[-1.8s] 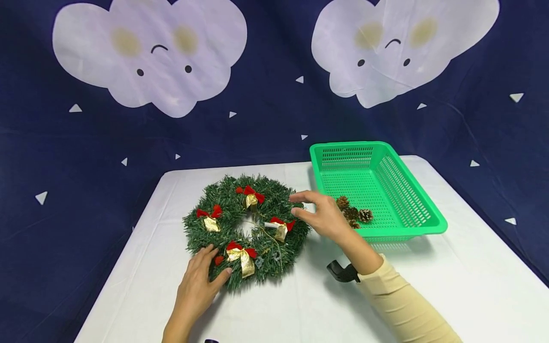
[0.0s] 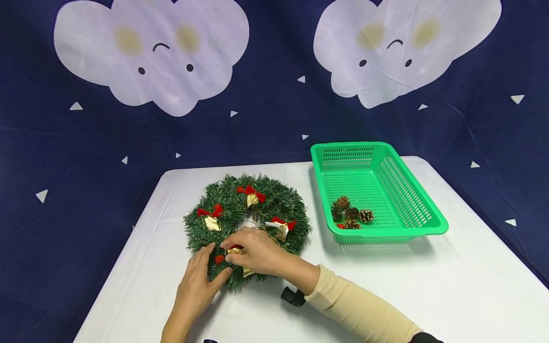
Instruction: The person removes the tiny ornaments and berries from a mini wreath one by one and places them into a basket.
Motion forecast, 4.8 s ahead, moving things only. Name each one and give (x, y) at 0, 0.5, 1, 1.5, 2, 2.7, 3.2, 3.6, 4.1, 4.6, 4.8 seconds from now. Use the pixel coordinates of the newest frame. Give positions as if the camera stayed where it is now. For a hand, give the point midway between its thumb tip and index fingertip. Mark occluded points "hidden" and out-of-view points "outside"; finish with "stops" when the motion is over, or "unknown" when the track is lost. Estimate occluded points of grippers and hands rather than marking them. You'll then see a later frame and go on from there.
small red berry: (219, 258) (219, 258) (218, 258) hidden hidden hidden hidden (218, 257) (218, 253) (225, 245) (229, 240)
right hand: (223, 254) (216, 261) (215, 261) (214, 260) (215, 260) (216, 261) (215, 262) (215, 259) (216, 254) (224, 244) (228, 240)

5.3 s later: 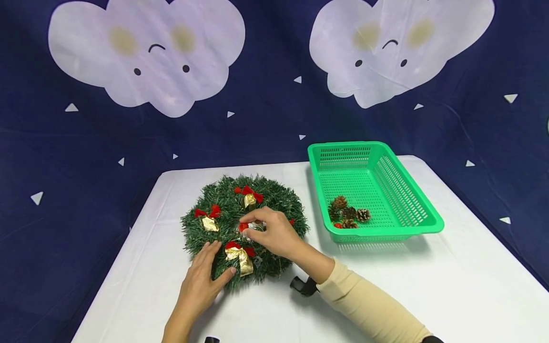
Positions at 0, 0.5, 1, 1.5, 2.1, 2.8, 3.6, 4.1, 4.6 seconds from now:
small red berry: (244, 227) (277, 206) (304, 198) (328, 193) (338, 190) (344, 193) (349, 199) (334, 222) (334, 222)
right hand: (242, 228) (276, 208) (304, 198) (326, 193) (337, 190) (344, 194) (350, 198) (348, 196) (335, 190)

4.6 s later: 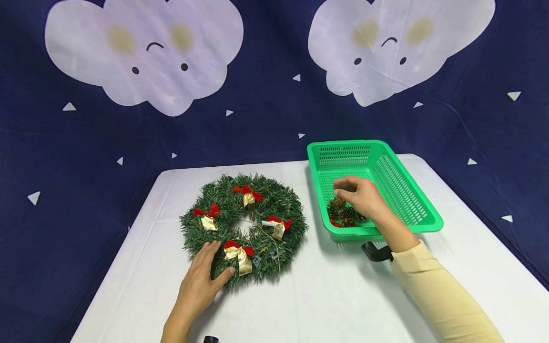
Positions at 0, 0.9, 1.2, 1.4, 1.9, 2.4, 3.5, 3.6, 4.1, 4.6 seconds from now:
right hand: (335, 189) (292, 180) (279, 178) (269, 175) (255, 174) (244, 178) (232, 177) (233, 178) (234, 184) (235, 186)

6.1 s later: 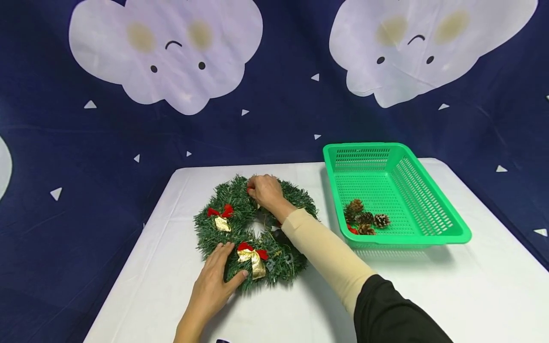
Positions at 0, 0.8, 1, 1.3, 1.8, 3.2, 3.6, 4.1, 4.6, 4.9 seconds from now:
small red berry: (250, 191) (250, 186) (251, 187) (252, 189) (261, 189) (322, 192) (337, 196) (352, 199) (360, 203) (366, 203)
right hand: (248, 189) (250, 185) (251, 186) (251, 187) (261, 187) (321, 191) (337, 194) (351, 198) (360, 200) (366, 201)

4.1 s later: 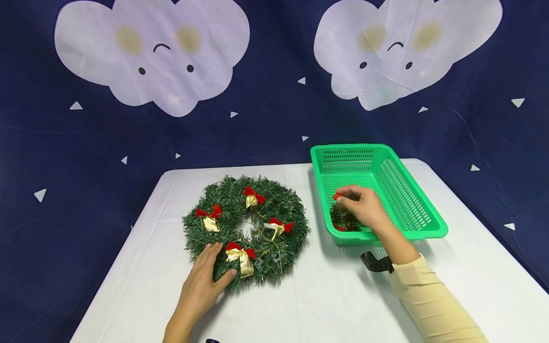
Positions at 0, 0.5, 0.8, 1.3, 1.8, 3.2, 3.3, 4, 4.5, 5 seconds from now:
small red berry: (336, 197) (344, 201) (350, 201) (352, 203) (341, 223) stops
right hand: (336, 196) (345, 199) (351, 199) (353, 202) (351, 197) (292, 190) (287, 191) (249, 192) (233, 191) (222, 190)

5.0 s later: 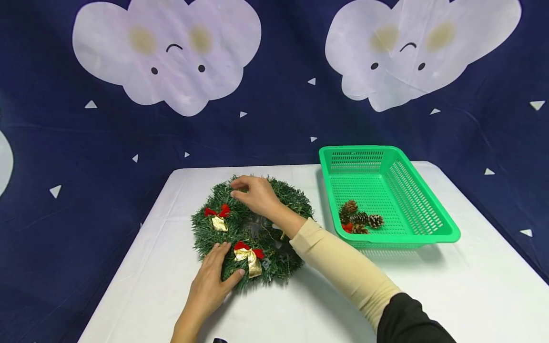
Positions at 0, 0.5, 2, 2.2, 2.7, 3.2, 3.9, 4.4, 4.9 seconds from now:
small red berry: hidden hidden hidden (226, 205) (226, 204) (225, 199) (232, 194) (244, 190) (262, 185)
right hand: (231, 190) (222, 192) (222, 207) (223, 207) (223, 205) (222, 201) (230, 194) (242, 190) (259, 185)

